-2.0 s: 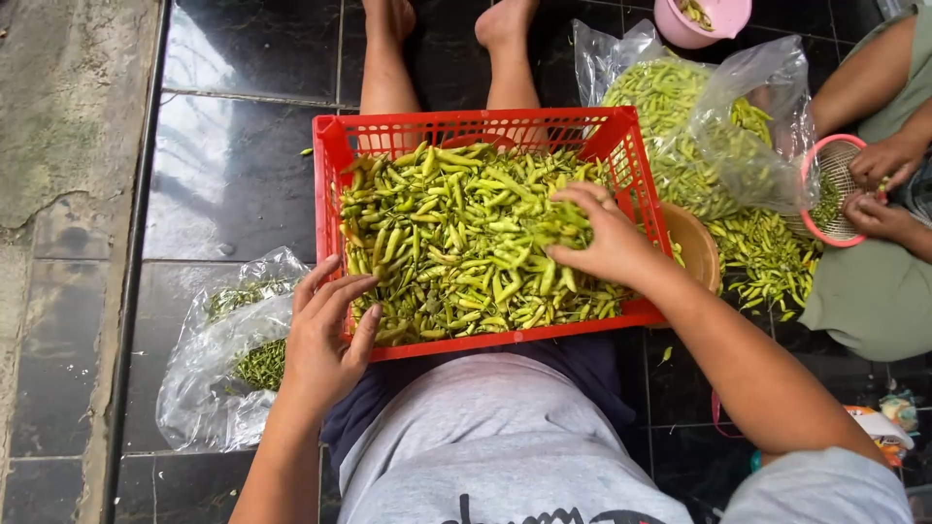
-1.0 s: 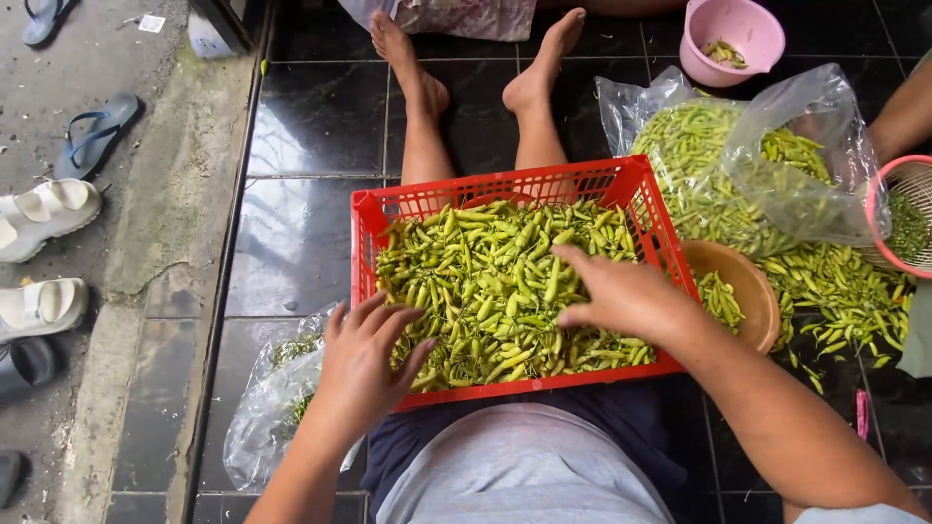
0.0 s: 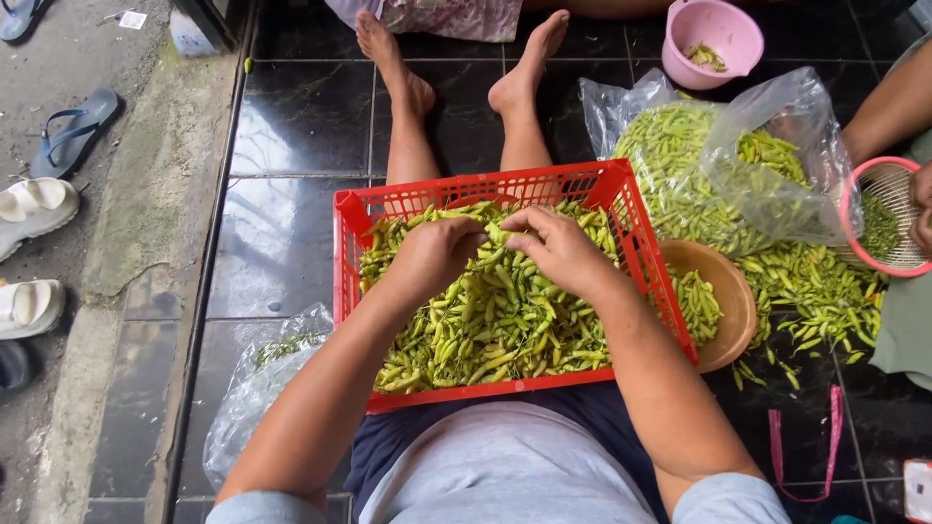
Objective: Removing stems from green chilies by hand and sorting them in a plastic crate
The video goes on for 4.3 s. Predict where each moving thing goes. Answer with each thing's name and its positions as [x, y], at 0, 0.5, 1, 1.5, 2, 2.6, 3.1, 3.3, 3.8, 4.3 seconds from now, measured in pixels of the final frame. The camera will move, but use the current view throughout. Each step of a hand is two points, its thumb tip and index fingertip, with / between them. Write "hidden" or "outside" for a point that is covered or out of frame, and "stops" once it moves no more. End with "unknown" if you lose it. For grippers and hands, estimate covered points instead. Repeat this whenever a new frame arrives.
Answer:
handful of green chilies: [501, 236] [493, 237] [485, 236] [495, 270] [496, 253] [496, 238] [509, 262] [516, 257] [503, 254] [516, 231]
left hand: [481, 239]/[481, 236] [478, 241]/[484, 244] [469, 236]/[475, 239] [452, 227]/[457, 224] [474, 251]/[471, 254] [470, 239]/[472, 244] [448, 238]/[451, 229] [458, 243]/[465, 248] [481, 256]/[477, 260] [453, 245]/[459, 240]
right hand: [506, 242]/[505, 230] [499, 250]/[499, 233] [484, 252]/[487, 232] [489, 286]/[490, 270] [489, 263]/[493, 252] [490, 249]/[494, 239] [508, 274]/[506, 257] [510, 270]/[514, 257] [495, 271]/[500, 257] [512, 245]/[495, 218]

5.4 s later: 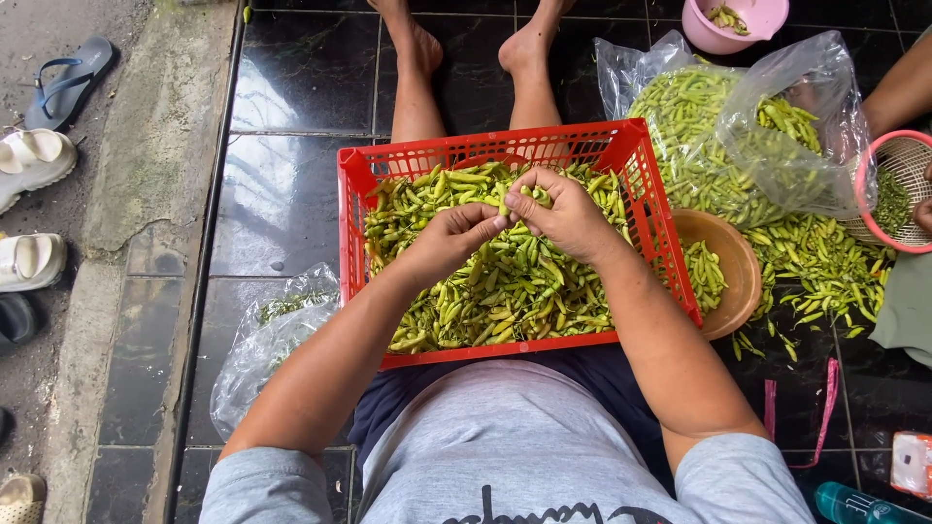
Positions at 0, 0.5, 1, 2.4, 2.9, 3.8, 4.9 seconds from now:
handful of green chilies: [518, 198] [524, 199] [558, 169] [516, 195] [559, 189] [531, 202] [523, 202]
left hand: [507, 222]/[512, 224] [501, 222]/[503, 235] [478, 202]/[487, 213] [502, 214]/[505, 228] [473, 198]/[483, 204] [497, 221]/[507, 235] [463, 198]/[480, 195]
right hand: [513, 196]/[511, 197] [507, 202]/[515, 198] [552, 144]/[554, 148] [508, 194]/[509, 193] [553, 144]/[550, 167] [518, 187]/[516, 189] [509, 205]/[506, 199]

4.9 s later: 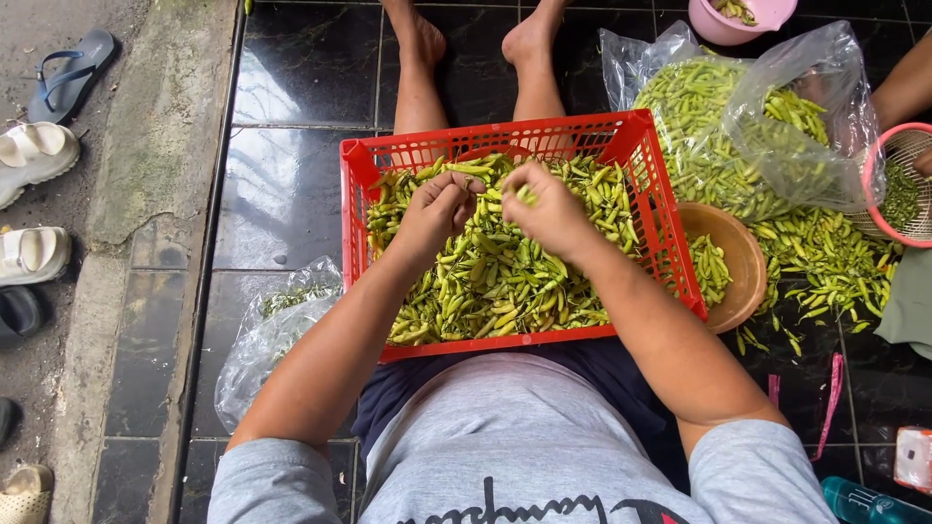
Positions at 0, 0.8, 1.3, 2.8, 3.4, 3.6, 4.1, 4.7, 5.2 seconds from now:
handful of green chilies: [524, 195] [523, 196] [520, 194] [513, 195] [497, 257] [496, 261] [532, 206] [525, 196] [559, 181]
left hand: [464, 191]/[481, 189] [500, 214]/[517, 229] [501, 214]/[503, 234] [501, 210]/[501, 220] [466, 191]/[469, 192] [470, 192]/[473, 198] [495, 216]/[499, 235] [501, 209]/[505, 226] [483, 196]/[492, 213]
right hand: [510, 198]/[507, 192] [518, 184]/[514, 182] [508, 193]/[509, 187] [505, 200]/[503, 192] [490, 260]/[485, 253] [483, 270]/[489, 257] [531, 218]/[531, 207] [518, 204]/[518, 190] [551, 155]/[549, 158]

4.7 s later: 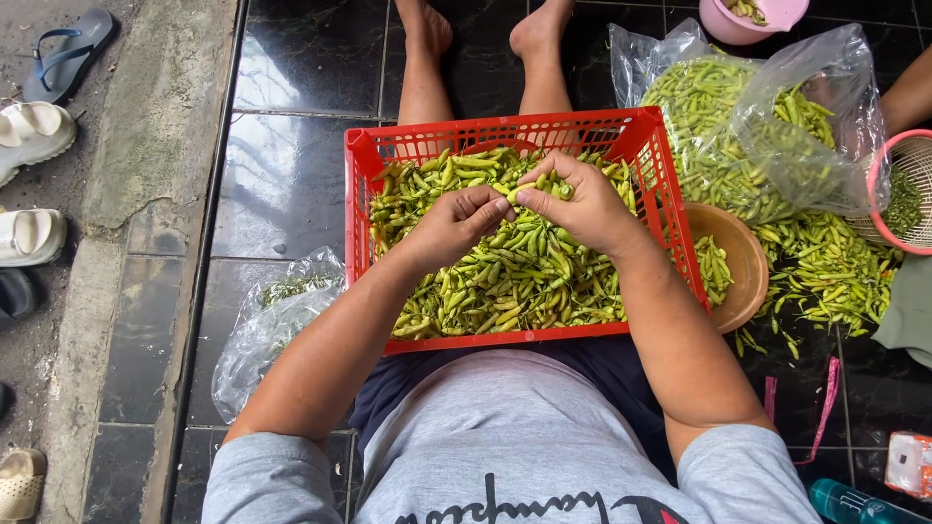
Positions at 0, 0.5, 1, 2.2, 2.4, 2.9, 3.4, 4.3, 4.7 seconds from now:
handful of green chilies: [530, 189] [566, 174] [501, 253] [543, 191] [535, 187] [530, 213] [567, 173] [533, 204] [538, 198]
left hand: [506, 202]/[509, 219] [486, 188]/[495, 206] [468, 170]/[477, 190] [509, 214]/[514, 224] [507, 213]/[505, 225] [501, 202]/[501, 212] [480, 177]/[482, 190] [496, 183]/[488, 207] [483, 168]/[508, 195]
right hand: [522, 197]/[523, 182] [558, 147]/[556, 150] [494, 253]/[499, 246] [537, 175]/[532, 168] [523, 187]/[521, 176] [510, 197]/[510, 191] [571, 131]/[565, 151] [529, 219]/[517, 204] [521, 192]/[510, 181]

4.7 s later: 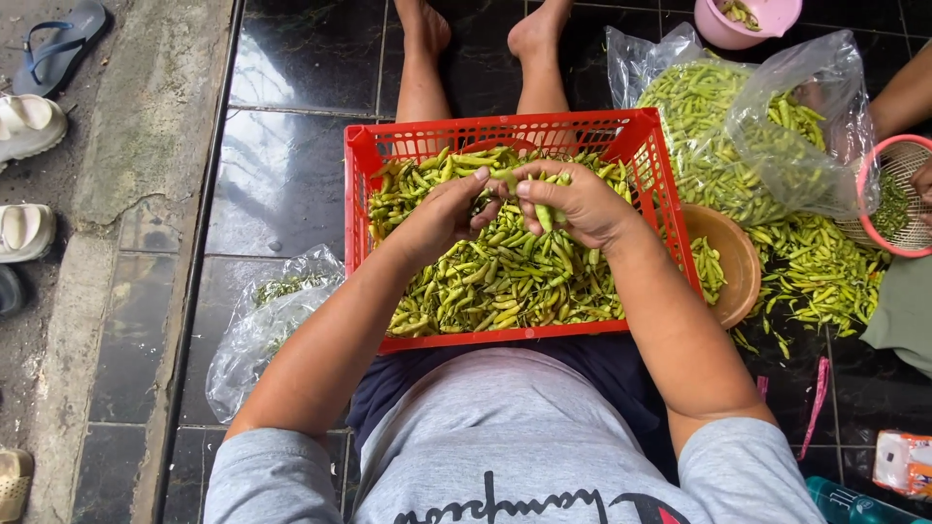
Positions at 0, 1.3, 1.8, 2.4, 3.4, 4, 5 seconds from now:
handful of green chilies: [536, 195] [522, 200] [689, 185] hidden hidden hidden hidden
small bunch of green chilies: hidden hidden hidden hidden [512, 210] [509, 187] [502, 227]
left hand: [482, 165]/[506, 192] [505, 202]/[505, 210] [475, 187]/[479, 192] [464, 173]/[479, 182] [480, 189]/[484, 207] [494, 198]/[504, 203] [476, 189]/[482, 203]
right hand: [519, 189]/[508, 179] [517, 187]/[514, 185] [659, 172]/[659, 159] [738, 206]/[748, 188] [511, 221]/[520, 214] [509, 176]/[507, 170] [494, 235]/[501, 233]

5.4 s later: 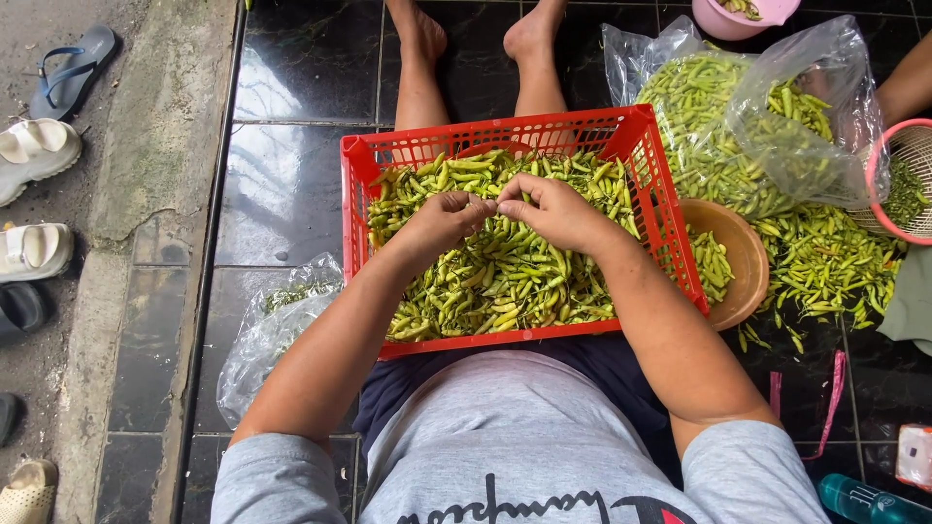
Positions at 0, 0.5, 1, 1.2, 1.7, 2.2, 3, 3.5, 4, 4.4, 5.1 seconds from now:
small bunch of green chilies: [498, 205] [505, 207] [506, 187] [566, 176] [541, 183] [516, 189] [512, 190] [543, 168] [521, 237] [527, 225] [513, 188]
left hand: [490, 205]/[486, 219] [499, 216]/[499, 224] [491, 190]/[485, 200] [465, 169]/[474, 181] [475, 192]/[488, 197] [494, 205]/[506, 219] [497, 201]/[506, 207] [497, 195]/[505, 198] [480, 197]/[493, 204] [480, 202]/[494, 203] [502, 213]/[507, 227]
right hand: [507, 210]/[505, 212] [510, 203]/[511, 211] [503, 197]/[510, 182] [571, 124]/[551, 158] [521, 207]/[522, 198] [526, 187]/[519, 182] [511, 193]/[509, 179] [544, 160]/[540, 153] [520, 242]/[516, 244] [528, 234]/[527, 236] [519, 188]/[514, 188]

